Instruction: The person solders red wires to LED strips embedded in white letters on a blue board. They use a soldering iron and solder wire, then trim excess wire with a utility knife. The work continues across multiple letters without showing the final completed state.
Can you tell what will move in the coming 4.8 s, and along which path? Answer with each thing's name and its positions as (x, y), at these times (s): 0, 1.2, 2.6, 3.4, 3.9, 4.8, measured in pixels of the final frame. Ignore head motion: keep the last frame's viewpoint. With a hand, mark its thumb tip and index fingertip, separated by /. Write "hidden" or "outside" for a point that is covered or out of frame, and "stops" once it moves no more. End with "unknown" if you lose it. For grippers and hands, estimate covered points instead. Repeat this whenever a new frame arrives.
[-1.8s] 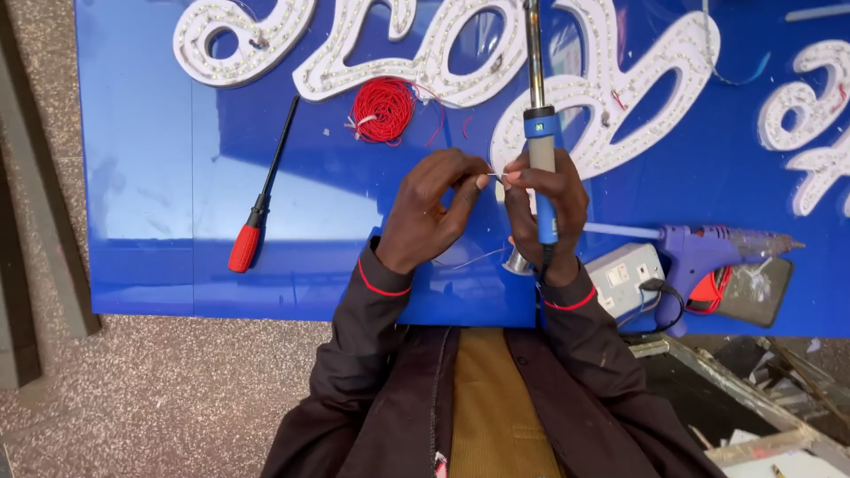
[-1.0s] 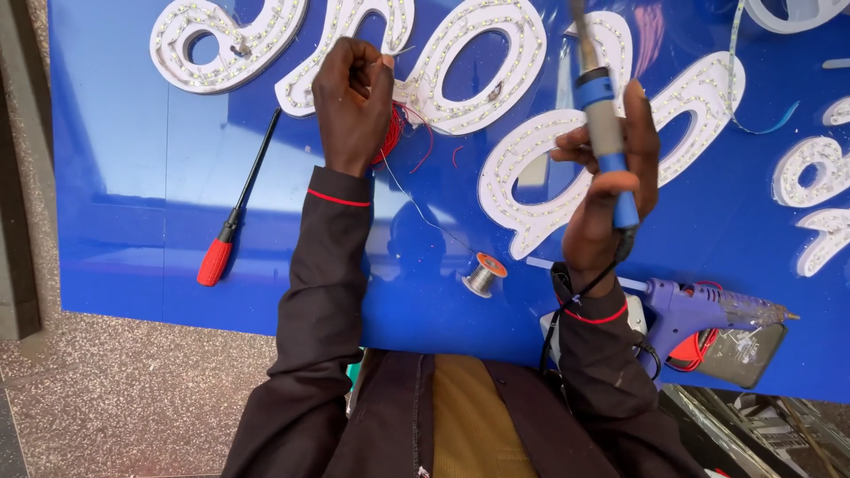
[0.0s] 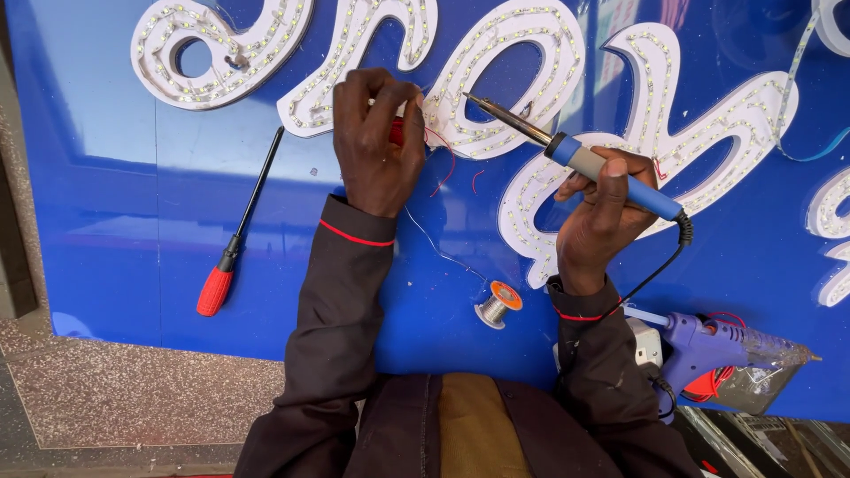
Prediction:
blue and grey soldering iron: (571, 154) (502, 230) (552, 153) (544, 157) stops
left hand: (412, 97)/(415, 94) (394, 84)/(394, 80) (416, 97)/(417, 96) (424, 115)/(424, 111) (426, 114)/(426, 110) (428, 114)/(430, 109)
right hand: (617, 162)/(596, 161) (505, 268)/(508, 237) (590, 161)/(576, 158) (583, 162)/(570, 162) stops

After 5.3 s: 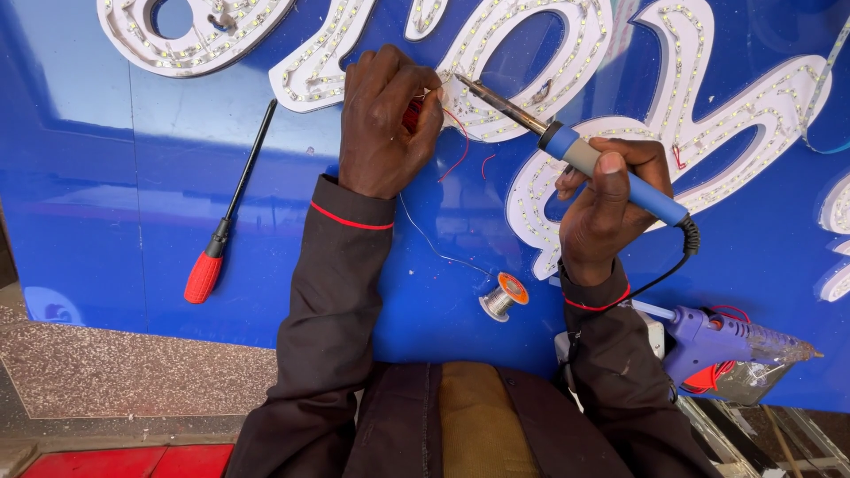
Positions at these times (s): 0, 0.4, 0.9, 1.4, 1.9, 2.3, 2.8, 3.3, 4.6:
blue and grey soldering iron: (567, 145) (591, 140) (604, 138) (613, 136) (625, 135) (614, 134) (606, 130) (584, 140) (572, 141)
short piece of red wire: (485, 165) (485, 165) (490, 160) (492, 164) (463, 123) (454, 69) (455, 60) (461, 68) (456, 74)
left hand: (436, 93)/(438, 87) (439, 165)/(443, 168) (475, 175)/(470, 172) (480, 164)/(484, 165) (449, 102)/(445, 110) (445, 58)/(446, 55) (440, 55)/(449, 54) (454, 54)/(459, 59) (448, 52)/(455, 63)
right hand: (613, 155)/(596, 151) (643, 156)/(619, 149) (656, 154)/(630, 146) (667, 152)/(641, 142) (678, 160)/(651, 148) (667, 158)/(641, 144) (659, 153)/(634, 140) (636, 156)/(613, 143) (620, 158)/(603, 144)

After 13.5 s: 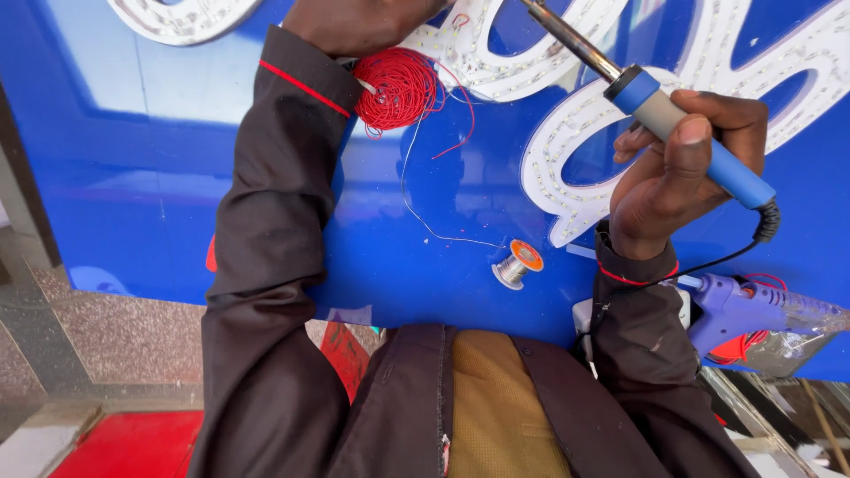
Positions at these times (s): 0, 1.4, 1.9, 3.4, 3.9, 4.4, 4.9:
blue and grey soldering iron: (641, 97) (614, 311) (524, 395) (350, 243) (367, 113) (367, 91) (347, 55)
coil of red wire: (394, 89) (401, 306) (457, 424) (116, 276) (123, 115) (118, 69) (118, 69)
left hand: (428, 7)/(420, 16) (425, 289)/(414, 264) (467, 404)/(474, 378) (77, 234)/(97, 216) (135, 74)/(139, 68) outside outside
right hand: (696, 127)/(677, 107) (589, 351)/(595, 317) (488, 416)/(495, 409) (312, 245)/(309, 258) (326, 132)/(312, 138) (311, 101)/(315, 102) (290, 68)/(293, 72)

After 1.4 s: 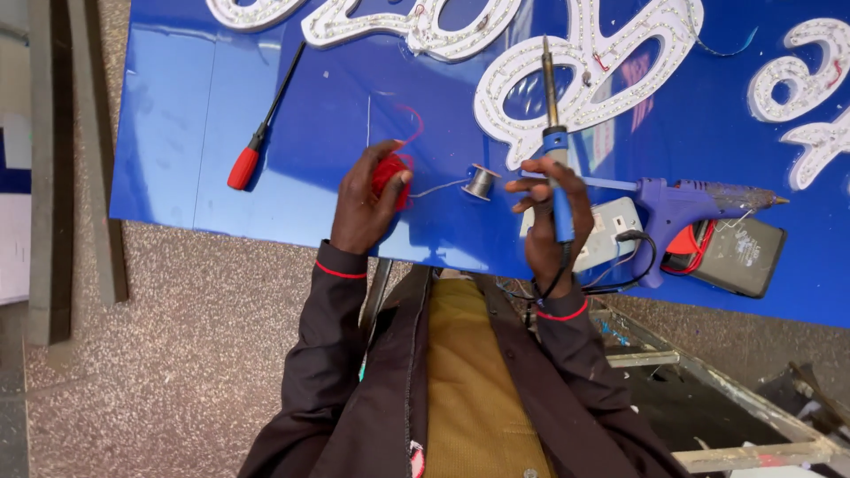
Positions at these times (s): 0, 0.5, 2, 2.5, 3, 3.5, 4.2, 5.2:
blue and grey soldering iron: (555, 143) (497, 231) (352, 105) (368, 31) (368, 14) outside (355, 10) outside
coil of red wire: (390, 179) (444, 298) (172, 155) (206, 67) (219, 41) stops
orange spool of solder wire: (479, 182) (479, 182) (479, 182) (479, 182) (479, 182) (479, 182) (479, 182) (456, 168)
left hand: (410, 173)/(401, 148) (453, 281)/(457, 255) (153, 116)/(169, 109) (218, 41)/(220, 42) outside outside outside (262, 27)/(277, 27)
right hand: (546, 189)/(545, 163) (470, 273)/(474, 254) (323, 134)/(320, 128) (340, 60)/(331, 54) (332, 34)/(335, 30) (321, 16)/(323, 12) (320, 34)/(320, 29) (290, 33)/(305, 21)

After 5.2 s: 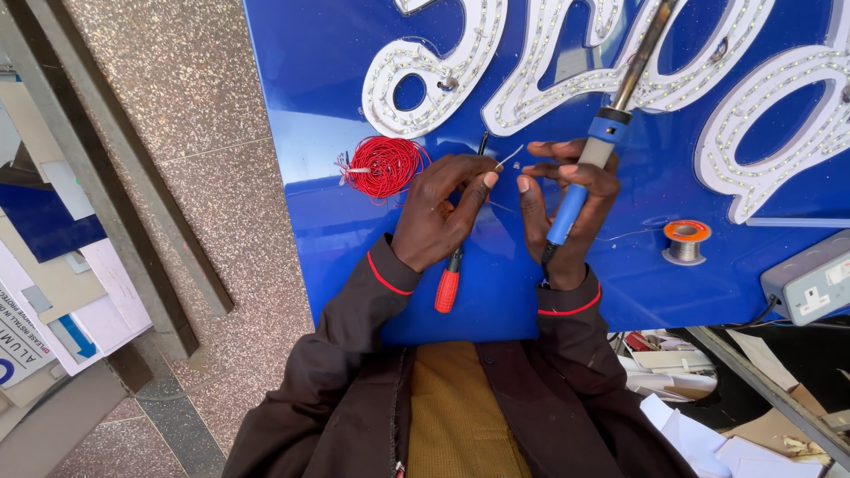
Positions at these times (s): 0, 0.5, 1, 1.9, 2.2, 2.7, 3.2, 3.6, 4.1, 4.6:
blue and grey soldering iron: (606, 131) (577, 128) (570, 121) (557, 125) (554, 125) (553, 125) (554, 127) (573, 125) (511, 146) (520, 144)
orange spool of solder wire: (685, 242) (679, 241) (627, 227) (623, 225) (623, 225) (623, 224) (623, 225) (620, 228) (618, 218) (619, 218)
left hand: (491, 175)/(504, 166) (481, 182)/(493, 170) (414, 149)/(416, 145) (459, 45)/(447, 53) (456, 46)/(447, 52) (460, 45)/(449, 51) (461, 51)/(452, 49) (445, 49)/(435, 57) (416, 102)/(411, 108) (410, 98)/(401, 105)
right hand: (526, 174)/(560, 169) (517, 179)/(551, 177) (544, 179)/(560, 144) (579, 141)/(576, 131) (575, 142)/(573, 132) (573, 143)/(573, 131) (575, 143)/(572, 133) (598, 144)/(590, 131) (516, 184)/(535, 163) (521, 181)/(541, 165)

